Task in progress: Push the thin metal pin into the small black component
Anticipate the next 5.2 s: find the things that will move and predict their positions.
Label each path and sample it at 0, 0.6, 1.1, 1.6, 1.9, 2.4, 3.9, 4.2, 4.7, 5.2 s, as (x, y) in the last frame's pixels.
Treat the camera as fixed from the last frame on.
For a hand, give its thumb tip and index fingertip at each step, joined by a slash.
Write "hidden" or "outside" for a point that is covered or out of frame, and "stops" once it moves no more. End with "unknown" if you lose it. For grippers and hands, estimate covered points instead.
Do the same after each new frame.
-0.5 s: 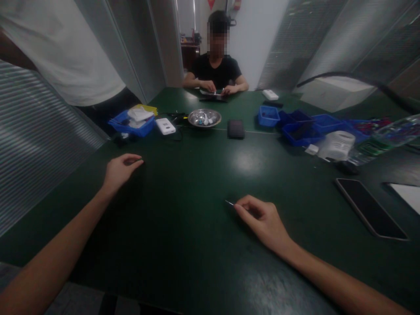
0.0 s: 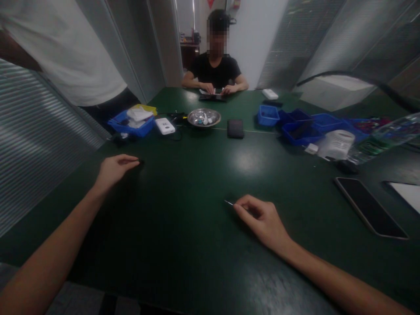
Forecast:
thin metal pin: (230, 203) (230, 204) (230, 208) (228, 213) stops
small black component: (138, 162) (139, 163) (209, 201) (217, 209) (216, 209) (216, 212) (139, 160) stops
left hand: (139, 164)/(136, 159) (139, 163)/(137, 160) (202, 204)/(209, 202) (219, 215)/(225, 198) (220, 217)/(227, 202) (218, 218)/(228, 203) (135, 163)/(132, 157) (128, 163)/(124, 162) (134, 158)/(133, 155) (135, 161)/(134, 156)
right hand: (236, 206)/(235, 212) (237, 207)/(236, 213) (236, 211)/(235, 215) (236, 215)/(236, 221) stops

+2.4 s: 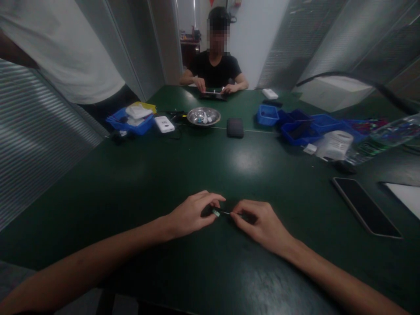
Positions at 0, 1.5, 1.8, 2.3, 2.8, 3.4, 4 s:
small black component: (214, 211) (137, 159) stops
left hand: (216, 217)/(226, 202) (133, 162)/(130, 155) (126, 161)/(121, 161) (132, 157)/(131, 153) (133, 159)/(132, 154) (136, 159)/(134, 155) (141, 162)/(137, 157)

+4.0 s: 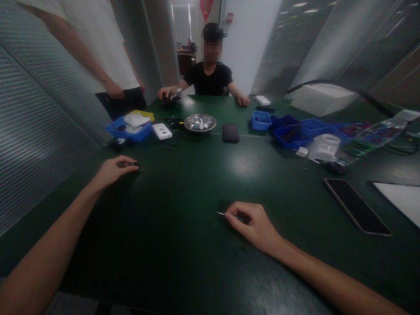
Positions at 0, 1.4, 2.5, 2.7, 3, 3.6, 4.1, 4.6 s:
small black component: (136, 166) (213, 208) (211, 210) (200, 202) (150, 165) (132, 164) stops
left hand: (139, 168)/(135, 163) (212, 213)/(221, 198) (212, 217)/(223, 205) (195, 204)/(207, 194) (149, 170)/(150, 159) (123, 170)/(118, 169) (125, 164)/(121, 159) (131, 166)/(130, 160)

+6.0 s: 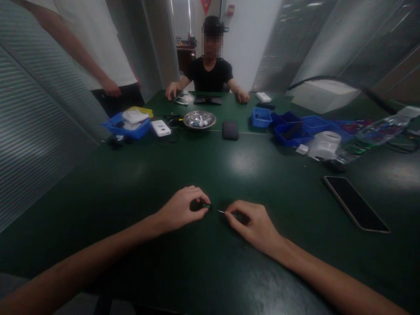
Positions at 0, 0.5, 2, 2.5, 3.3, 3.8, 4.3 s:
small black component: (204, 206) (211, 209) (171, 193) (140, 165) stops
left hand: (206, 209)/(209, 205) (212, 216)/(218, 208) (165, 196)/(176, 187) (139, 170)/(139, 160) (131, 164)/(129, 159) (135, 164)/(132, 159) (139, 165)/(137, 160)

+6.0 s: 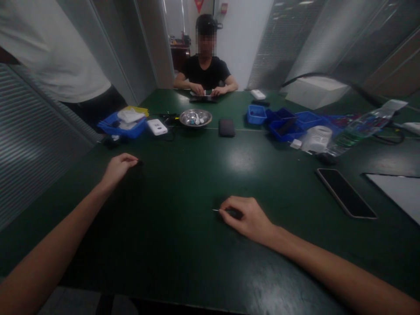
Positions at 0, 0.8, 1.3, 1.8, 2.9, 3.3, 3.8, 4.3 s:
small black component: hidden (209, 204) (210, 204) (209, 206) (174, 173) (155, 162) (154, 161) (134, 157)
right hand: (222, 213)/(222, 215) (224, 205)/(223, 209) (223, 207)/(224, 212) (223, 205)/(223, 210) stops

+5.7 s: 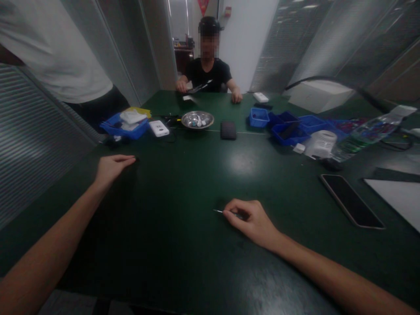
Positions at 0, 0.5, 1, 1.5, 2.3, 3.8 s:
small black component: (134, 159) (134, 159) (134, 159) (134, 159) (134, 159) (207, 214)

